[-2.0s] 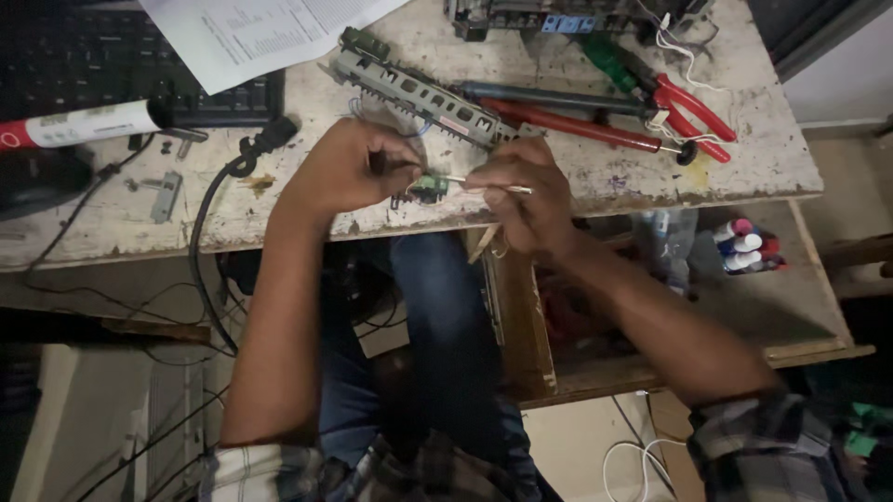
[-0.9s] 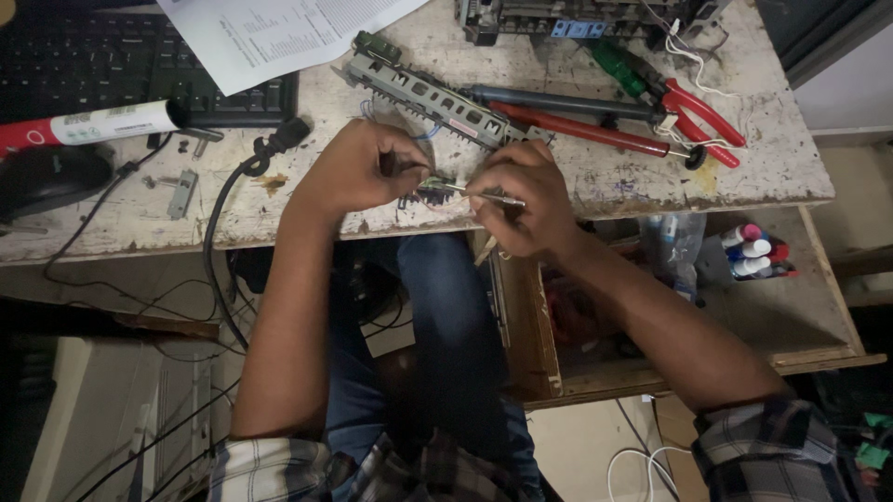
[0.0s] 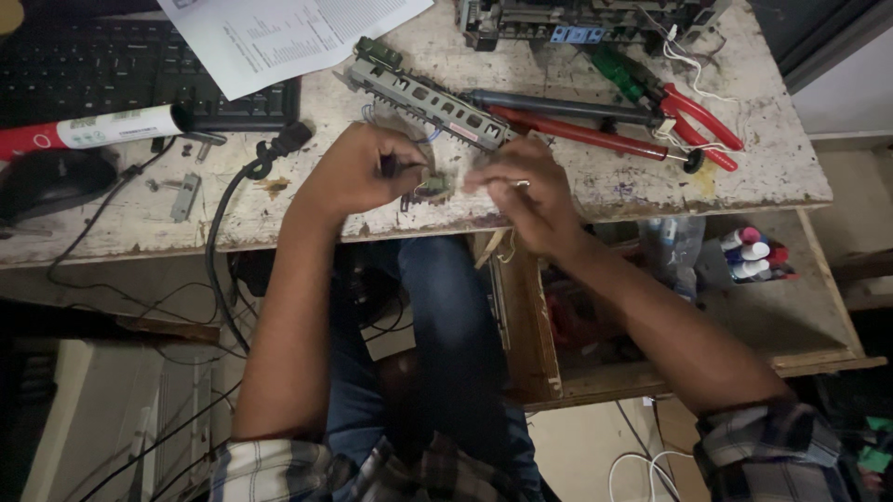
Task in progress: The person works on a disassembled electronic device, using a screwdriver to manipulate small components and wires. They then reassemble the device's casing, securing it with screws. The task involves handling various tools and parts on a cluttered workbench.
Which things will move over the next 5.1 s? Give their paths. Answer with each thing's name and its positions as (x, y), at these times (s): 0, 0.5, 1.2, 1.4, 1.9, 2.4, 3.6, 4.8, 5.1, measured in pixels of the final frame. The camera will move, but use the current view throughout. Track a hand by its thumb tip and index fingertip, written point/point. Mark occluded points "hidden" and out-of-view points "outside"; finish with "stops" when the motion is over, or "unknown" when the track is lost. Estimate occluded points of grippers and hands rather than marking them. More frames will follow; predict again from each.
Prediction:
thin metal screwdriver: (494, 183) (489, 244) (497, 179) (487, 185) (486, 181) (537, 158) (495, 148) (584, 90) (559, 110)
small green circuit board with wires: (431, 188) (434, 187) (437, 192) (436, 192) (427, 175) (419, 164) (437, 174) (432, 170) (432, 161)
long gray perforated printer assembly: (438, 106) (438, 106) (438, 106) (438, 106) (438, 106) (438, 106) (438, 106) (438, 106) (459, 112)
left hand: (425, 181)/(431, 171) (424, 182)/(427, 169) (425, 184)/(430, 172) (425, 182)/(429, 169) (439, 203)/(437, 169) (433, 186)/(432, 165) (425, 157)/(435, 145) (416, 162)/(426, 138) (403, 155)/(410, 126)
right hand: (495, 186)/(477, 182) (462, 246)/(448, 226) (491, 188)/(485, 180) (485, 189)/(474, 183) (482, 189)/(467, 181) (539, 162)/(501, 157) (507, 200)/(478, 148) (561, 116)/(568, 97) (528, 179)/(539, 109)

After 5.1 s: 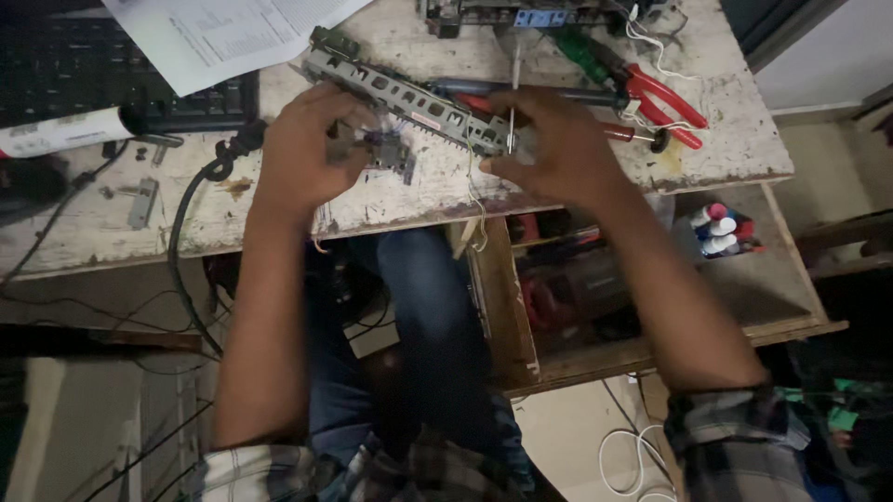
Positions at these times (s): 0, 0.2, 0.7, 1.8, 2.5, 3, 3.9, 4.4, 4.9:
thin metal screwdriver: (513, 98) (514, 97) (487, 96) (461, 153) (457, 150) (467, 138) (451, 147) (457, 136) (448, 129)
small green circuit board with wires: (391, 155) (393, 147) (393, 148) (385, 141) (408, 172) (416, 162) (403, 171) (409, 145) (399, 134)
long gray perforated printer assembly: (412, 103) (411, 102) (397, 110) (366, 94) stops
left hand: (361, 150)/(365, 120) (368, 155)/(372, 115) (381, 162)/(380, 110) (377, 152)/(370, 130) (384, 164)/(395, 154) (396, 185)/(402, 157) (380, 185)/(383, 162) (390, 153)/(376, 157) (383, 140)/(376, 155)
right hand: (489, 168)/(494, 98) (487, 168)/(492, 101) (477, 176)/(464, 110) (458, 184)/(445, 154) (438, 176)/(431, 148) (443, 162)/(441, 132) (440, 185)/(428, 153) (438, 165)/(432, 123) (445, 163)/(431, 113)

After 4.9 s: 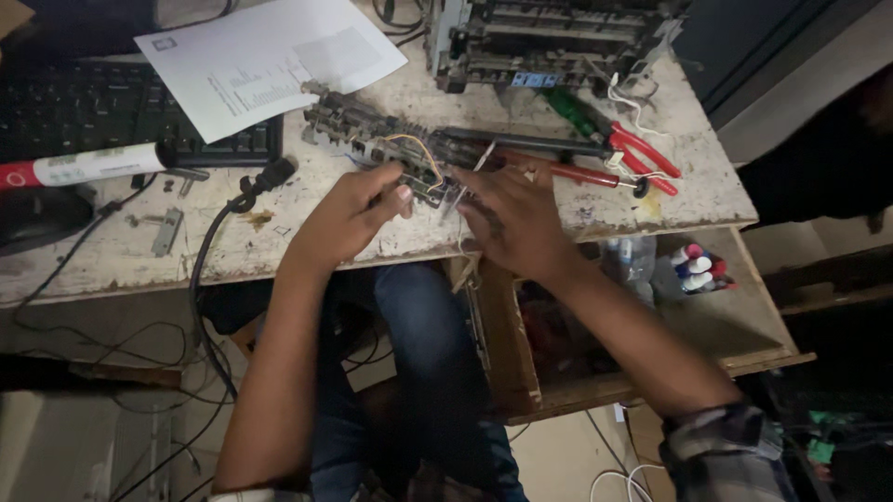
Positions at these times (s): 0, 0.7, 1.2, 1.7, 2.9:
thin metal screwdriver: (467, 181) hidden hidden hidden (570, 255)
small green circuit board with wires: (423, 184) (419, 180) (405, 178) (405, 178) (415, 189)
left hand: (410, 189)/(400, 201) (405, 188)/(398, 196) (397, 199)/(396, 186) (392, 196)/(388, 189) (399, 200)/(391, 204)
right hand: (463, 209)/(455, 167) (551, 175)/(550, 176) unknown

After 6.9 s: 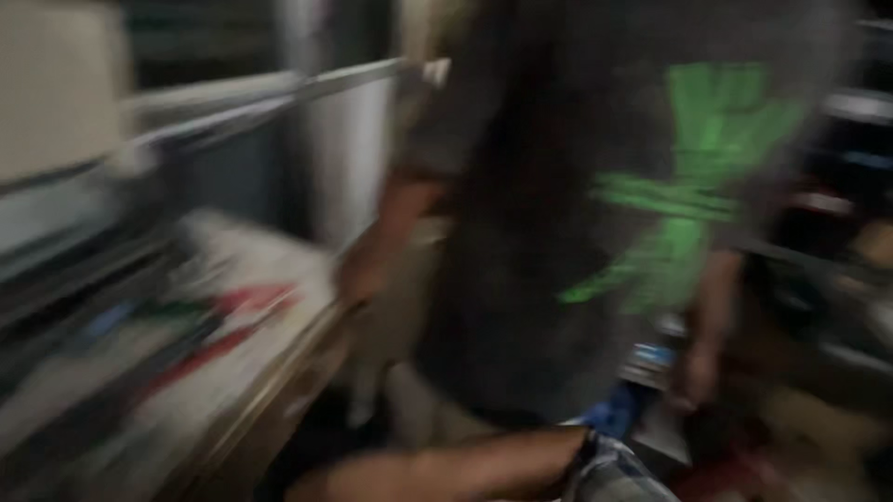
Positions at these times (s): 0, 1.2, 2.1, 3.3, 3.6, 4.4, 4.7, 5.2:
wooden desk drawer: hidden (280, 375) (291, 383) (313, 379) stops

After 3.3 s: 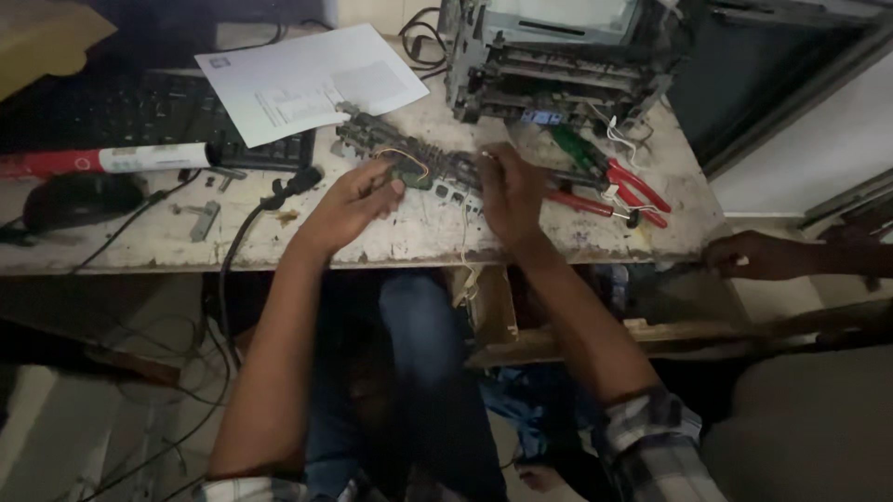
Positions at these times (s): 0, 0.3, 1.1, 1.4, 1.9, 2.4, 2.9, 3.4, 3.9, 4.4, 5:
thin metal screwdriver: hidden hidden hidden hidden (447, 202) (454, 194) (451, 189) stops
small green circuit board with wires: (412, 174) (405, 168) (411, 179) (415, 185) stops
left hand: (400, 188)/(403, 189) (397, 181)/(392, 198) (395, 176)/(394, 209) (405, 202)/(412, 165) (406, 209)/(401, 207) (400, 199)/(403, 168) (397, 196)/(400, 175) (392, 194)/(395, 183) (395, 197)/(396, 187) stops
right hand: (484, 161)/(484, 160) (465, 185)/(465, 181) (440, 204)/(433, 173) (441, 209)/(429, 180) (431, 202)/(432, 178) (433, 196)/(437, 184) (434, 190)/(435, 195) stops

